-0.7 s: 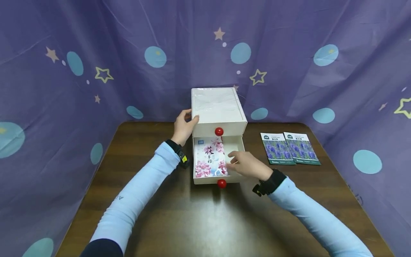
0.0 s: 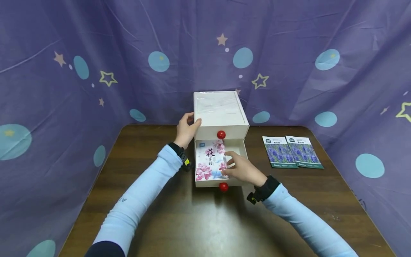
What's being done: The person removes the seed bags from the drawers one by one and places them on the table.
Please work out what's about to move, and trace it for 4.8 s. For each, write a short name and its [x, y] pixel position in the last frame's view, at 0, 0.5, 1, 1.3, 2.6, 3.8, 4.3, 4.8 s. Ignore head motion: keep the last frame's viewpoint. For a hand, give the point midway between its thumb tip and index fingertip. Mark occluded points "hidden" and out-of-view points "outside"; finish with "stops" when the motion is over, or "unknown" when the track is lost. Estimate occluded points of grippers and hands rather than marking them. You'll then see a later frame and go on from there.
pink blossom seed bag: [211, 160] [212, 159] [222, 166] [253, 171] [322, 191] hidden [320, 186] [320, 186]
right hand: [227, 163] [227, 164] [243, 170] [279, 182] [347, 212] unknown

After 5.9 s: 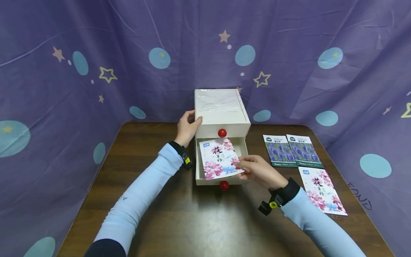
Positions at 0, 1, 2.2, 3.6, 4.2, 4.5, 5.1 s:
white middle drawer with red knob: [223, 163] [223, 163] [223, 163] [224, 163] [223, 156] [221, 149] [220, 147]
pink blossom seed bag: [221, 158] [297, 178] [292, 190] [301, 190] stops
right hand: [239, 166] [317, 193] [315, 209] [230, 190] [226, 170] [223, 156] [222, 147]

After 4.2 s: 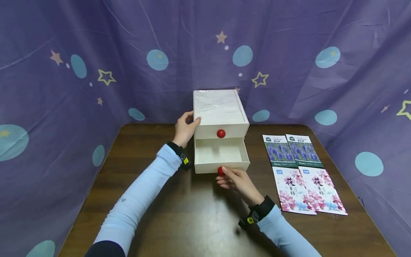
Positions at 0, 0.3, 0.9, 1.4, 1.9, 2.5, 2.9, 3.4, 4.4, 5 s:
white middle drawer with red knob: [222, 157] [220, 150] [218, 148] [218, 145] stops
white bottom drawer with red knob: hidden hidden hidden [216, 155] [216, 155] [216, 155] [217, 155] [217, 154] [217, 162] [217, 170]
left hand: [201, 114] [201, 114] [202, 113] [201, 114] [201, 113] [197, 121] [221, 157] [220, 156] [221, 171] [221, 187]
right hand: [225, 171] [222, 157] [221, 147] [222, 147] [241, 122] [240, 123] stops

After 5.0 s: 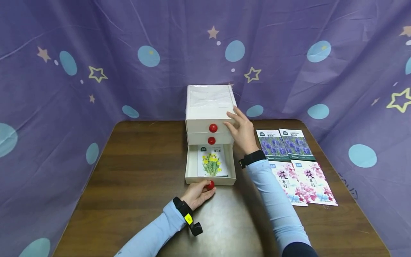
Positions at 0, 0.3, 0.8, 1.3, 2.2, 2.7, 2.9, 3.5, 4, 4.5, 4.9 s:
yellow dandelion seed bag: [213, 162] [213, 162] [213, 162] [217, 162] [221, 158] [218, 159] [218, 159] [215, 159] [193, 166] [146, 155] [132, 149]
left hand: [215, 182] [220, 187] [211, 160] [211, 161] [214, 163] [209, 167] [210, 166] [206, 165] [180, 177] [136, 167] [121, 161]

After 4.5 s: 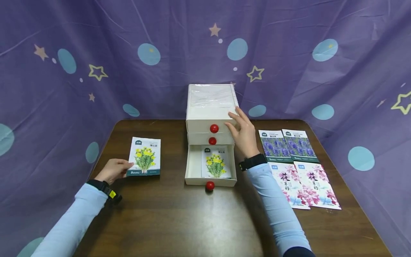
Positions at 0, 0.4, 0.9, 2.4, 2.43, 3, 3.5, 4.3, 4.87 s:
yellow dandelion seed bag: [145, 156] [131, 150] [128, 146] [131, 145] stops
left hand: [135, 166] [122, 160] [116, 157] [129, 142] [133, 142] [198, 158] [204, 161] [212, 166] [209, 161]

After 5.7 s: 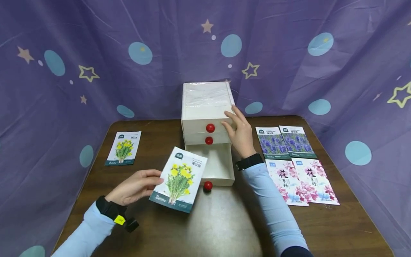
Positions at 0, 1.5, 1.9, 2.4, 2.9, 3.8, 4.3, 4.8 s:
white bottom drawer with red knob: [211, 165] [211, 165] [211, 165] [211, 165] [211, 165] [208, 165] [209, 156] [208, 150]
yellow dandelion seed bag: [179, 180] [152, 148] stops
left hand: [167, 177] [141, 152] [141, 150] [140, 151] [161, 147] [216, 185] [217, 163] [215, 153]

